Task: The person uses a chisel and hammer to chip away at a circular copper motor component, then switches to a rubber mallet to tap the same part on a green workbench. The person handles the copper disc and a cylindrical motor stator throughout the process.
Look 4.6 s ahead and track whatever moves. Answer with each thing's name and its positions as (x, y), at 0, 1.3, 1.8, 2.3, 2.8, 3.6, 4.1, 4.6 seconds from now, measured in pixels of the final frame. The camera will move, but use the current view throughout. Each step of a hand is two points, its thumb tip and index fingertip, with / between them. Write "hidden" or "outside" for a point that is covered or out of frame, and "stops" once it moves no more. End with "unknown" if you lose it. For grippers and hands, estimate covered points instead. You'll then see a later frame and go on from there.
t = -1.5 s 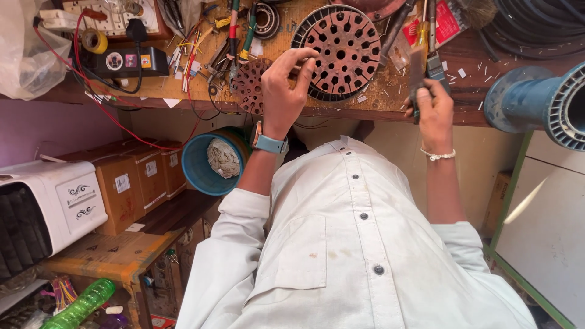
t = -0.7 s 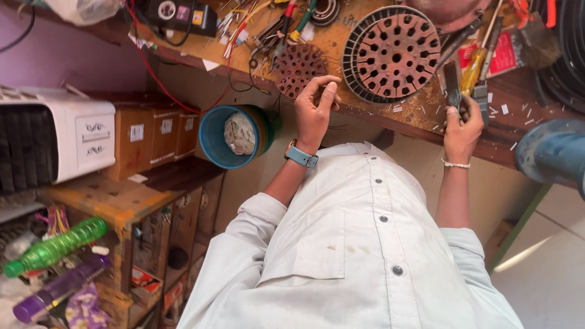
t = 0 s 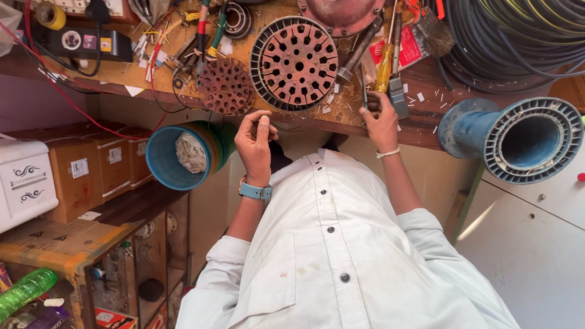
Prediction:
large slotted copper disc: (299, 66) (299, 66) (299, 66) (299, 66) (299, 66) (306, 61) (277, 61) (257, 39)
left hand: (265, 117)/(270, 114) (262, 110)/(267, 109) (217, 102)/(222, 96) (196, 84)/(203, 79) (269, 73)/(270, 64) (312, 106)/(340, 30) (235, 86)/(263, 9) (195, 59)/(258, 25)
right hand: (363, 110)/(370, 94) (360, 101)/(371, 91) (362, 98)/(372, 93) (359, 101)/(368, 95) (361, 103)/(369, 97) stops

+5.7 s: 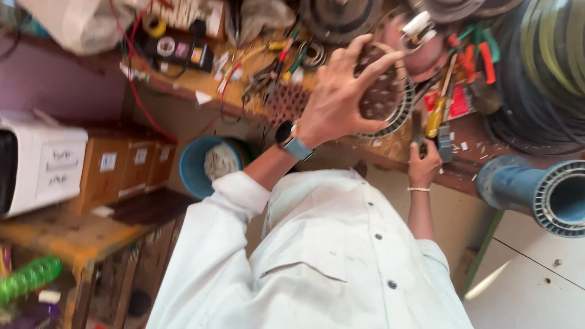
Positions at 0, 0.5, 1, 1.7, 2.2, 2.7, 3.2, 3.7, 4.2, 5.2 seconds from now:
large slotted copper disc: (377, 84) (380, 99) (379, 99) (379, 99) (379, 99) (379, 101) (371, 110) (396, 144) (377, 196) outside
flat dark metal chisel: (418, 133) (415, 135) (418, 131) (416, 135) (413, 134) (404, 137) (409, 137) (413, 130) (413, 130) hidden
left hand: (381, 127)/(390, 54) (381, 134)/(416, 83) unknown
right hand: (413, 145)/(421, 142) (413, 147)/(421, 143) (415, 145)/(422, 143) (415, 145)/(422, 143) (413, 146)/(419, 144) (410, 146)/(418, 141) (427, 152)/(432, 143) (405, 196)/(426, 152) (418, 216)/(408, 201) outside

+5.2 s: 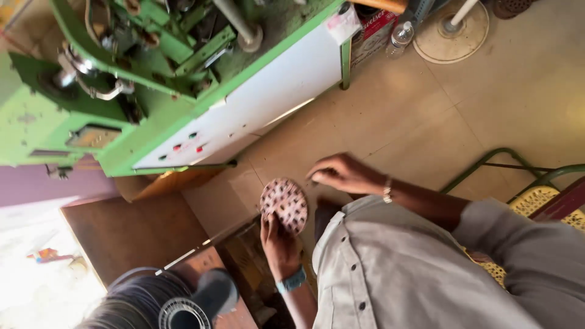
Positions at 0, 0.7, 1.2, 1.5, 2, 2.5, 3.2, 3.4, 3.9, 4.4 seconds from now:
large slotted copper disc: (284, 206) (324, 19) (338, 8) (348, 0) (343, 12) (326, 8) (322, 2) (320, 1) (323, 1) (324, 5)
blue-headed hammer with wooden handle: (382, 5) (382, 5) outside outside outside outside outside outside outside outside
left hand: (272, 217)/(272, 208) (311, 18)/(301, 8) (336, 10)/outside outside outside (324, 17)/(317, 22) (314, 19)/(314, 22) (317, 16)/(315, 21) (319, 5)/(320, 19) (317, 10)/(313, 23)
right hand: (317, 179)/(312, 178) (373, 11)/outside (371, 8)/outside outside outside outside outside outside outside outside

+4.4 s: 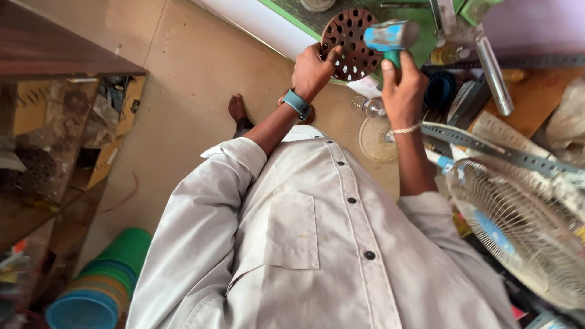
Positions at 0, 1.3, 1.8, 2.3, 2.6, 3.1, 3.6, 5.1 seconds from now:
large slotted copper disc: (353, 45) (353, 49) (353, 60) (353, 54) (351, 52) (352, 53) (352, 53) (352, 48)
blue-headed hammer with wooden handle: (392, 58) (445, 47) (425, 60) (435, 58) (386, 71) (396, 66) (391, 63) (400, 61)
right hand: (388, 58)/(394, 52) (435, 57)/(434, 56) (421, 62)/(421, 69) (429, 62)/(427, 65) (384, 72)/(390, 71) (391, 66)/(398, 61) (388, 65)/(395, 56) (395, 67)/(397, 66)

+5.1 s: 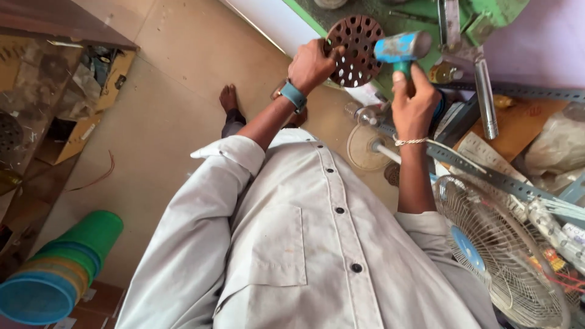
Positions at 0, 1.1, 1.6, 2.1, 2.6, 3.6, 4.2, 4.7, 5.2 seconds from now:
large slotted copper disc: (355, 51) (362, 60) (365, 59) (360, 57) (359, 60) (357, 61) (319, 64) (346, 42) (375, 44)
blue-headed hammer with wooden handle: (402, 69) (426, 69) (391, 66) (387, 58) (385, 67) (387, 59) (444, 106) (426, 129) (409, 160)
left hand: (341, 53)/(327, 54) (343, 57)/(338, 62) (353, 56)/(346, 62) (352, 58)/(341, 62) (351, 61)/(339, 62) (348, 61)/(338, 62) (302, 76)/(300, 80) (341, 66)/(343, 75) (350, 52)/(343, 64)
right hand: (397, 74)/(398, 74) (430, 69)/(420, 61) (387, 68)/(399, 53) (384, 64)/(390, 57) (390, 68)/(395, 62) (393, 59)/(398, 61) (436, 102)/(433, 97) (423, 131)/(417, 127) (406, 158)/(401, 154)

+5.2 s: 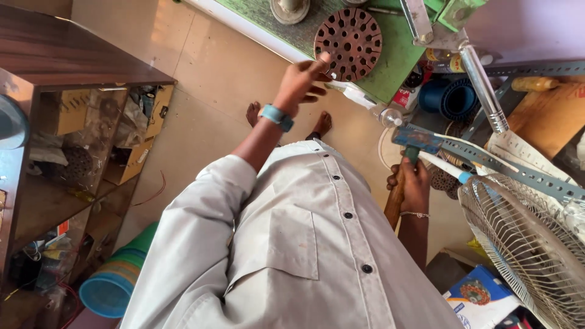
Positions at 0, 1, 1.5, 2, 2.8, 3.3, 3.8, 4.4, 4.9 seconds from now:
large slotted copper disc: (348, 45) (325, 48) (327, 50) (329, 56) (330, 53) (327, 65) (330, 58) (332, 60) (330, 65)
blue-headed hammer with wooden handle: (409, 159) (408, 113) (349, 55) (387, 66) (374, 62) (362, 79) (361, 73) (371, 69) (368, 80)
left hand: (320, 57)/(322, 70) (309, 56)/(312, 60) (316, 55)/(315, 58) (315, 60)/(315, 67) (316, 59)/(314, 67) (315, 62)/(315, 70) (318, 60)/(316, 67) (318, 60)/(315, 68) (319, 65)/(315, 72)
right hand: (405, 157)/(401, 154) (412, 119)/(408, 111) (347, 66)/(355, 53) (377, 73)/(384, 68) (373, 71)/(381, 60) (360, 78)/(369, 64) (358, 72)/(369, 59) (363, 73)/(378, 59) (365, 84)/(378, 67)

